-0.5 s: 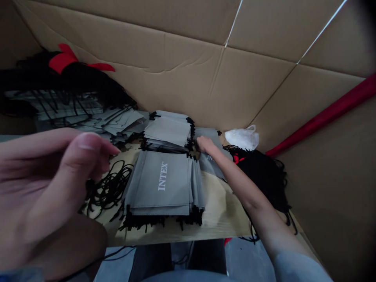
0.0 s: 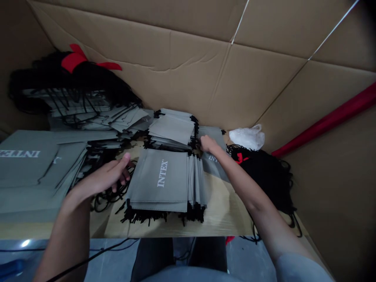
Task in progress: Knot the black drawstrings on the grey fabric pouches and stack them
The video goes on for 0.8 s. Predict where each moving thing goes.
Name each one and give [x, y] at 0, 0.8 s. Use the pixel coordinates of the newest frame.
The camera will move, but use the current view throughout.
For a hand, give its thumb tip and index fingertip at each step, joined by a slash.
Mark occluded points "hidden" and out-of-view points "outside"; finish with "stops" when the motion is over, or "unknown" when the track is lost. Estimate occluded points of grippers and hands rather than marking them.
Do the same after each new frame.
grey INTEX drawstring pouch: [214, 163] [237, 254]
left hand: [136, 152]/[134, 171] [149, 162]/[146, 157]
right hand: [198, 150]/[200, 144] [217, 187]/[210, 181]

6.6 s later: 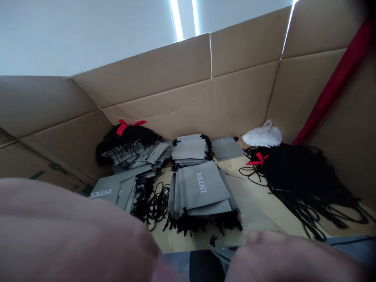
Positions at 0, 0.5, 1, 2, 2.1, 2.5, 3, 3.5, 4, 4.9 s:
grey INTEX drawstring pouch: hidden hidden [255, 248] [238, 232] [238, 231] [232, 227] [232, 228] stops
stack of grey drawstring pouches: [201, 196] [201, 196] [201, 196] [190, 192] stops

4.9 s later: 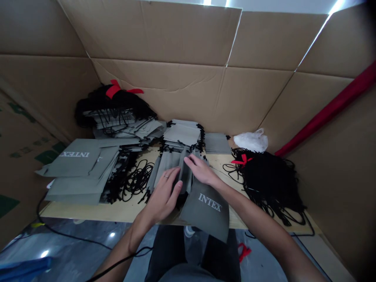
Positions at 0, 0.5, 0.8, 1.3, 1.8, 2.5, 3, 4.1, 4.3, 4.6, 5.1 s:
grey INTEX drawstring pouch: [207, 211] [209, 211] [208, 211] [210, 210] [209, 210] [212, 210] [212, 210] [263, 212] [251, 212] [239, 211] [235, 209]
stack of grey drawstring pouches: [174, 172] [174, 173] [173, 172] [174, 173] [174, 172] [175, 172] [175, 172] [182, 176] stops
small bunch of grey pouches: hidden hidden hidden hidden hidden hidden hidden [238, 157] [228, 167] [212, 170] [194, 173]
left hand: [179, 182]/[183, 170] [171, 177]/[167, 173] [174, 179]/[176, 171] [169, 176]/[166, 171] [176, 174]/[176, 168] [166, 171]/[161, 168] [178, 179]/[176, 171] [164, 166]/[162, 159] [167, 167]/[164, 160] [175, 175]/[171, 163] [183, 184]/[182, 169]
right hand: [184, 160]/[185, 163] [189, 168]/[187, 148] [182, 164]/[183, 164] [182, 167]/[186, 165] [182, 164]/[186, 164] [183, 166]/[185, 163] [183, 166]/[185, 163] [240, 156]/[231, 149] [222, 167]/[221, 168] [205, 174]/[207, 170] [200, 172]/[207, 172]

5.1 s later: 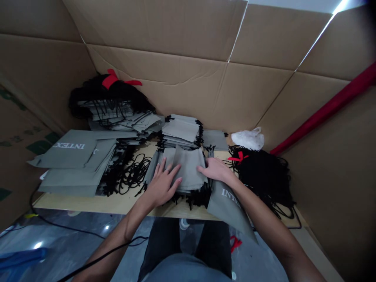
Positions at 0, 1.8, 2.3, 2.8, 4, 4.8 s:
grey INTEX drawstring pouch: [229, 204] [226, 198] [225, 199] [224, 200] [203, 193] [230, 205]
stack of grey drawstring pouches: [179, 172] [180, 171] [176, 171] [178, 168] [169, 174] [181, 171]

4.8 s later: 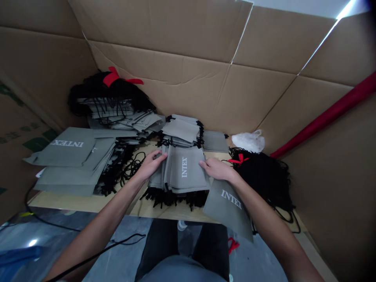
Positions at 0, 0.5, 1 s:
grey INTEX drawstring pouch: [229, 208] [223, 206] [219, 193]
left hand: [165, 154]/[163, 150] [165, 144]/[163, 141] [169, 144]/[168, 139]
right hand: [197, 167]/[202, 169] [194, 164]/[201, 170] [195, 152]/[196, 144]

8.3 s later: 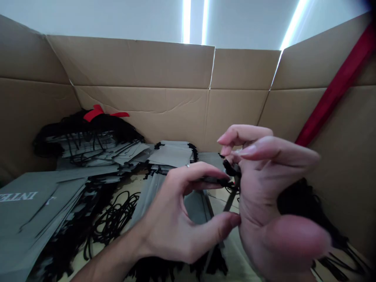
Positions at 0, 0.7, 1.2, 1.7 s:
grey INTEX drawstring pouch: [233, 211] [212, 203] [217, 184] [219, 211]
left hand: [236, 214]/[232, 182] [213, 179]/[210, 164] [198, 158]/[196, 156] [196, 158]/[199, 149]

